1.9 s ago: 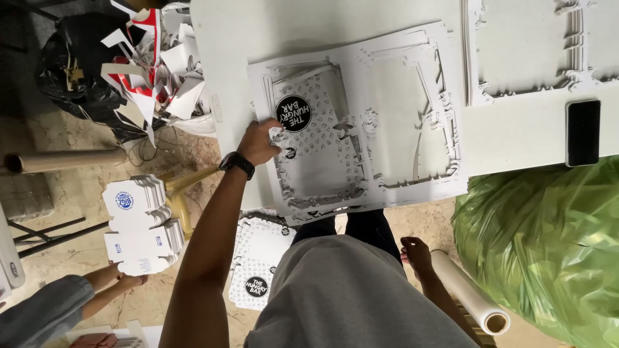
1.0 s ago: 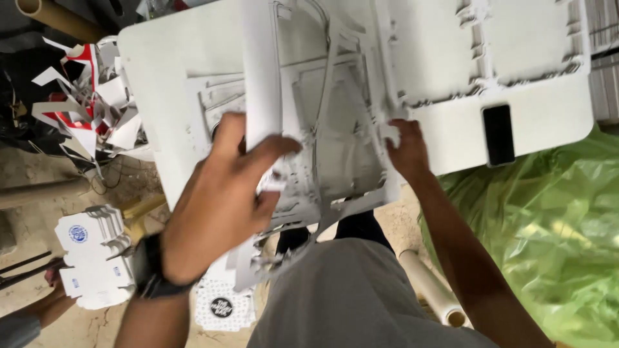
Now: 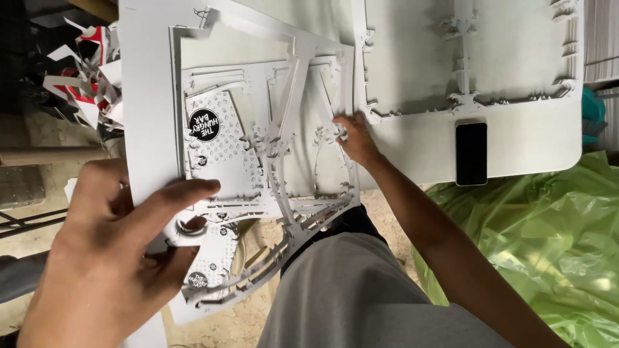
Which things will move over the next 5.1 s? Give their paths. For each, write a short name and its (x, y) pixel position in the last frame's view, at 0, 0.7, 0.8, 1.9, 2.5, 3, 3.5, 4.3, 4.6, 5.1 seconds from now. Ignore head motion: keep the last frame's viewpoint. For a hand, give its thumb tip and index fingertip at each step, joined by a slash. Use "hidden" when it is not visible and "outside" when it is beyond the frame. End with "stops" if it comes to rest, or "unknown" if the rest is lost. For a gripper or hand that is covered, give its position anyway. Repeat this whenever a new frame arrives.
white die-cut cardboard frames: (274, 145) (275, 178) (279, 203) (354, 181) (345, 213) (348, 188) (382, 174) (476, 13) (469, 9) (461, 16)
left hand: (175, 242)/(206, 194) (135, 247)/(134, 205) (158, 239)/(166, 198) (198, 216)/(192, 200) (190, 240)/(184, 217) (233, 222)/(228, 197) (237, 196)/(241, 168) (355, 42)/(364, 19) (357, 37)/(363, 15) (364, 39)/(367, 17)
right hand: (338, 140)/(333, 123) (401, 173)/(401, 140) (414, 188)/(408, 163) unknown

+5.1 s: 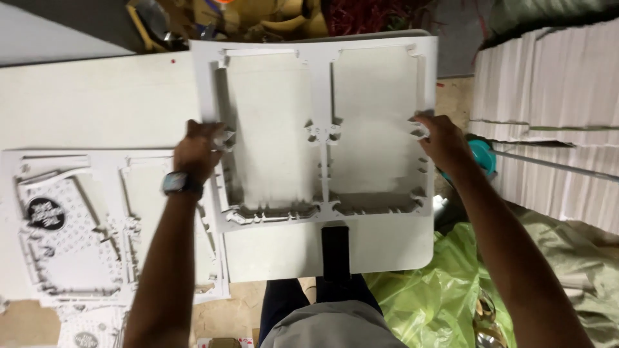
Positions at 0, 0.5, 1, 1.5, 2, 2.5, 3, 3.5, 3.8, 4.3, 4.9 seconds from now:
white die-cut cardboard frames: (322, 129) (326, 129) (323, 134) (326, 131) (317, 140) stops
white die-cut cardboard frames: hidden hidden hidden hidden hidden (129, 222) (99, 235) (73, 251) (74, 261) (57, 276) (58, 274)
left hand: (220, 148)/(223, 124) (223, 149)/(234, 119) (221, 149)/(232, 130) (229, 145)/(237, 111) (178, 192)/(169, 171) (36, 221)/(38, 198) (4, 244)/(13, 220) outside outside outside outside

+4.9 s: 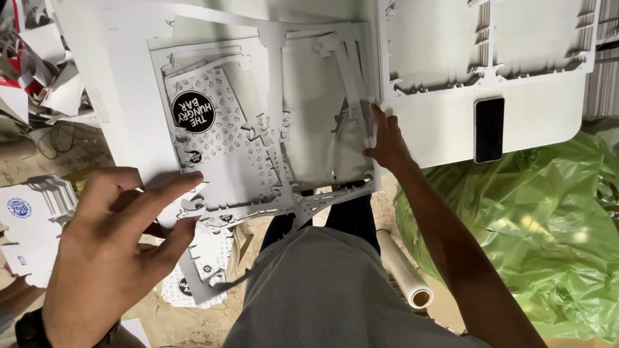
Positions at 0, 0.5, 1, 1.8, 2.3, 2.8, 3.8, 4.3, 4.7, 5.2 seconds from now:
white die-cut cardboard frames: (275, 130) (284, 129) (280, 119) (245, 110) (223, 104) (383, 55) outside outside outside outside
left hand: (181, 214)/(189, 182) (186, 203)/(197, 168) (151, 200)/(164, 164) unknown
right hand: (361, 153)/(375, 104) (385, 151)/(389, 120) (391, 151)/(398, 121) (320, 103)/(332, 62) (353, 102)/(355, 75) (493, 95)/(492, 66) outside outside outside (573, 21)/outside

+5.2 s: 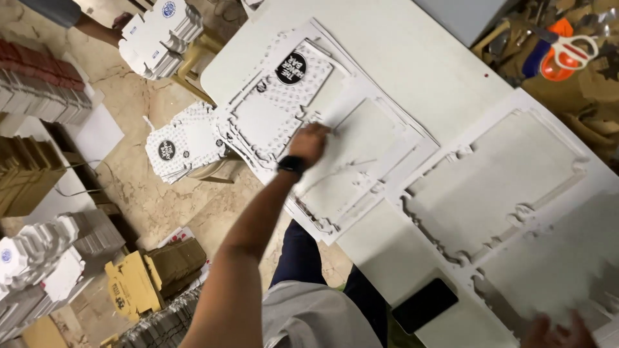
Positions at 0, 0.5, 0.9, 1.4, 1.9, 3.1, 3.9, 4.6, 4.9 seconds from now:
bunch of white die-cut cardboard frames: hidden (323, 132) (303, 114) (317, 121) (309, 117) (305, 113) (286, 116) (296, 99) (291, 94)
left hand: (324, 139)/(333, 129) (272, 80)/(286, 74) (253, 71)/(269, 59) (263, 69)/(284, 66) (249, 76)/(272, 62) (205, 46)/(248, 57) (155, 41)/(191, 24) (152, 8)/(214, 23) (122, 17)/(181, 18)
right hand: (544, 314)/(574, 312) (355, 249)/(371, 242) (331, 237)/(347, 228) (324, 237)/(337, 230) (321, 238)/(333, 231) (358, 193)/(375, 171) (345, 200)/(379, 188) (327, 158)/(359, 158) (324, 155)/(335, 154)

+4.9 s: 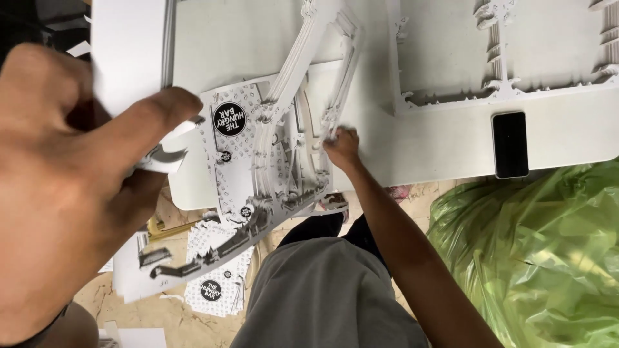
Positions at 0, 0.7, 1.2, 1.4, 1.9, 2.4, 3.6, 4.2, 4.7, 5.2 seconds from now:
bunch of white die-cut cardboard frames: (271, 111) (288, 115) (304, 119) (288, 118) (260, 108) (281, 83) (249, 101) (294, 103) (319, 82) (417, 84)
left hand: (126, 152)/(178, 88) (146, 138)/(156, 82) (186, 146)/(199, 100) (168, 166)/(185, 118) (135, 118)/(157, 79) (135, 103)/(133, 85) (91, 99)/(116, 53) (164, 127)/(174, 96) (147, 130)/(154, 85) (254, 123)/(277, 80)
right hand: (327, 142)/(331, 133) (380, 138)/(392, 137) (400, 140)/(422, 143) (411, 123)/(435, 138) (377, 117)/(387, 110) (363, 111)/(374, 75) (367, 134)/(366, 104) (448, 109)/(439, 74) (481, 113)/(485, 66) (562, 107)/(565, 67)

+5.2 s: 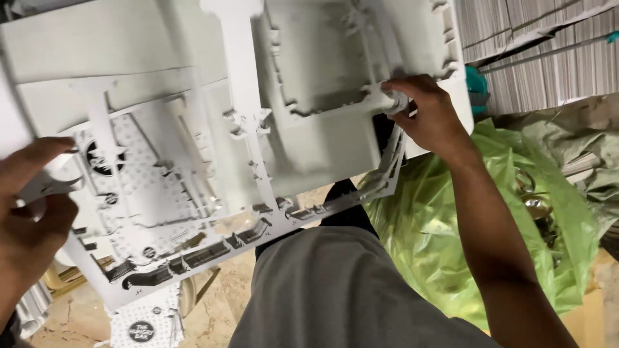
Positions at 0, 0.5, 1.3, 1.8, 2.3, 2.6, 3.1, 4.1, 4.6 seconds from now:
bunch of white die-cut cardboard frames: (249, 121) (407, 18) outside (357, 15) (356, 12) (355, 17) (355, 13) (357, 18) (356, 21)
left hand: (58, 198)/(75, 146) (238, 71)/(257, 22) (259, 33)/(264, 13) (267, 56)/(267, 37) (270, 53)/(268, 34) stops
right hand: (393, 117)/(385, 84) (537, 26)/outside outside outside (465, 53)/(459, 39) (455, 73)/(456, 58) (455, 68)/(463, 59) (454, 86)/(449, 58) (455, 87)/(448, 62)

